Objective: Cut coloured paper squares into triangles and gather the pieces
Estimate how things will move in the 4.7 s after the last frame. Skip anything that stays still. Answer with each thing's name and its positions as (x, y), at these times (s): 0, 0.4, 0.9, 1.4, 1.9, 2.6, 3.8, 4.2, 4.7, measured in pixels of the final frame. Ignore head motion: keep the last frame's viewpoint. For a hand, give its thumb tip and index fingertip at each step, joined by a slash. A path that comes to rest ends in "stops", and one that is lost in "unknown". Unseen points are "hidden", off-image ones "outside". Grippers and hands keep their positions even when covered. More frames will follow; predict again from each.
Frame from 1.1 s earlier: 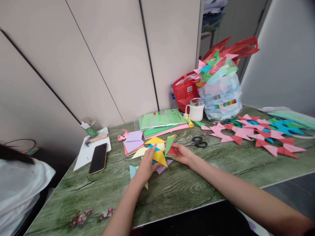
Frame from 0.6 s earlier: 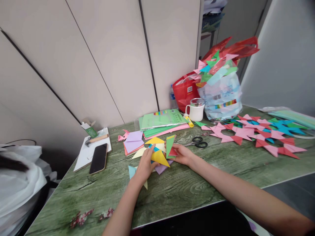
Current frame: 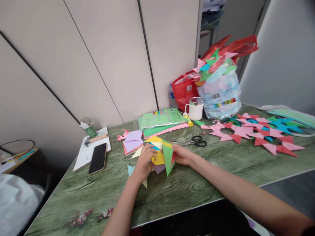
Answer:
stack of coloured paper triangles: (168, 156) (169, 161) (171, 147) (173, 139) (173, 138) hidden (172, 140) (174, 138) (168, 145)
left hand: (153, 157)/(156, 161) (156, 159)/(160, 163) (156, 155)/(157, 144) (154, 140)/(153, 135) unknown
right hand: (164, 151)/(162, 148) (163, 154)/(160, 153) (167, 144)/(165, 142) (170, 140)/(168, 138) (171, 139)/(171, 137) unknown

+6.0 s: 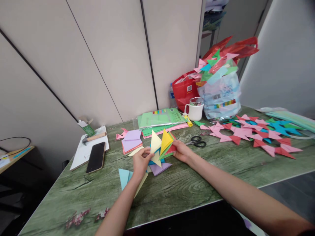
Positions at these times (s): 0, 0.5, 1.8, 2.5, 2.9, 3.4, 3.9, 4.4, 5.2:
stack of coloured paper triangles: (167, 143) (169, 143) (169, 143) (168, 144) (170, 142) (171, 141) (171, 142) (168, 149) (166, 150)
left hand: (150, 150)/(150, 148) (158, 155)/(160, 149) (149, 149)/(149, 145) (150, 151)/(150, 142) (156, 153)/(153, 141) (154, 155)/(153, 145) (149, 149)/(150, 145) (147, 147)/(149, 148) (165, 164)/(153, 140)
right hand: (167, 142)/(164, 140) (167, 142)/(167, 140) (168, 142)/(166, 140) (167, 143)/(164, 141) (167, 142)/(167, 141) (168, 142)/(170, 141) (168, 142)/(169, 140) (164, 146)/(164, 147) (164, 143)/(163, 143)

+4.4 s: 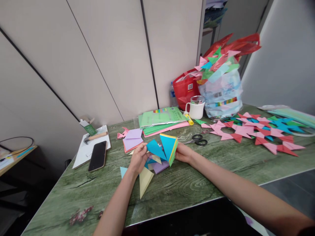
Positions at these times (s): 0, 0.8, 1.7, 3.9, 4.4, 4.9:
stack of coloured paper triangles: (169, 147) (167, 148) (122, 139) (145, 141) stops
left hand: (148, 145)/(150, 147) (167, 161)/(155, 138) (126, 139)/(127, 143) (150, 141)/(149, 138) (152, 141)/(153, 141) (151, 142)/(152, 139)
right hand: (165, 145)/(165, 145) (165, 141)/(164, 141) (148, 149)/(145, 143) (154, 144)/(152, 136) (152, 148)/(153, 133) (153, 146)/(152, 138)

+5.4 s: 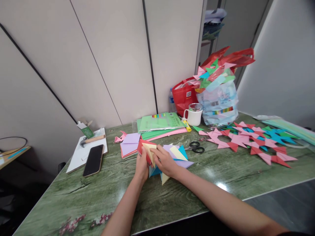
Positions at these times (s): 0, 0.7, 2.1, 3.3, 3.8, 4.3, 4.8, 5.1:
stack of coloured paper triangles: (143, 147) (143, 146) (147, 145) (145, 147) (151, 149) (144, 148) (148, 148) (153, 148)
light blue paper triangle: hidden hidden (150, 169) (152, 152) (153, 154) hidden hidden hidden
cream paper triangle: (165, 178) (165, 178) (165, 178) (165, 178) (165, 178) (168, 171) (166, 168) (161, 161)
left hand: (145, 146)/(149, 149) (148, 148)/(147, 148) (146, 148)/(152, 145) (148, 147)/(150, 149) (162, 160)/(155, 147) (146, 149)/(147, 147) (149, 151)/(147, 148) (157, 153)/(155, 147)
right hand: (154, 154)/(148, 151) (149, 159)/(148, 151) (149, 160)/(144, 155) (155, 156)/(150, 154) (153, 150)/(150, 152) (160, 150)/(160, 148) (159, 153)/(161, 154) (160, 148)/(160, 146)

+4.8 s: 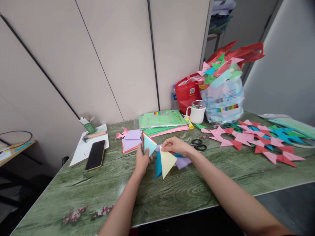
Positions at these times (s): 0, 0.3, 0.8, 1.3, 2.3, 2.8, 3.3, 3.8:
cream paper triangle: (167, 163) (161, 155) hidden hidden hidden hidden hidden hidden
purple paper triangle: (158, 149) (158, 149) (158, 149) (162, 150) (154, 143) hidden hidden hidden
blue paper triangle: (158, 167) (158, 167) (158, 167) (158, 167) (158, 167) (156, 167) (157, 149) (159, 149)
left hand: (150, 147)/(148, 144) (158, 148)/(156, 143) (162, 152)/(157, 142) (144, 145)/(144, 144) (163, 153)/(154, 141) (145, 145)/(143, 143) (155, 146)/(153, 143) (159, 147)/(159, 145)
right hand: (160, 149)/(162, 150) (161, 144)/(161, 142) (160, 138)/(156, 139) (166, 149)/(165, 143) (154, 145)/(151, 151) (158, 163)/(160, 156) (162, 148)/(155, 143) (160, 147)/(154, 141)

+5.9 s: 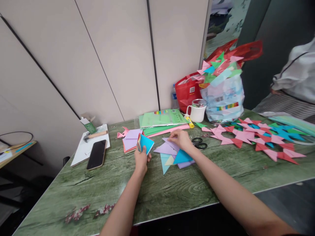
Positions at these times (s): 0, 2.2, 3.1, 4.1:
stack of coloured paper triangles: hidden (146, 143) (153, 143) (146, 143)
purple paper triangle: (164, 149) (166, 134) (155, 140) hidden
cream paper triangle: hidden (163, 147) (163, 147) (164, 137)
right hand: (169, 139)/(170, 139) (165, 140)/(166, 134) (159, 139)/(150, 142) (170, 136)/(168, 137)

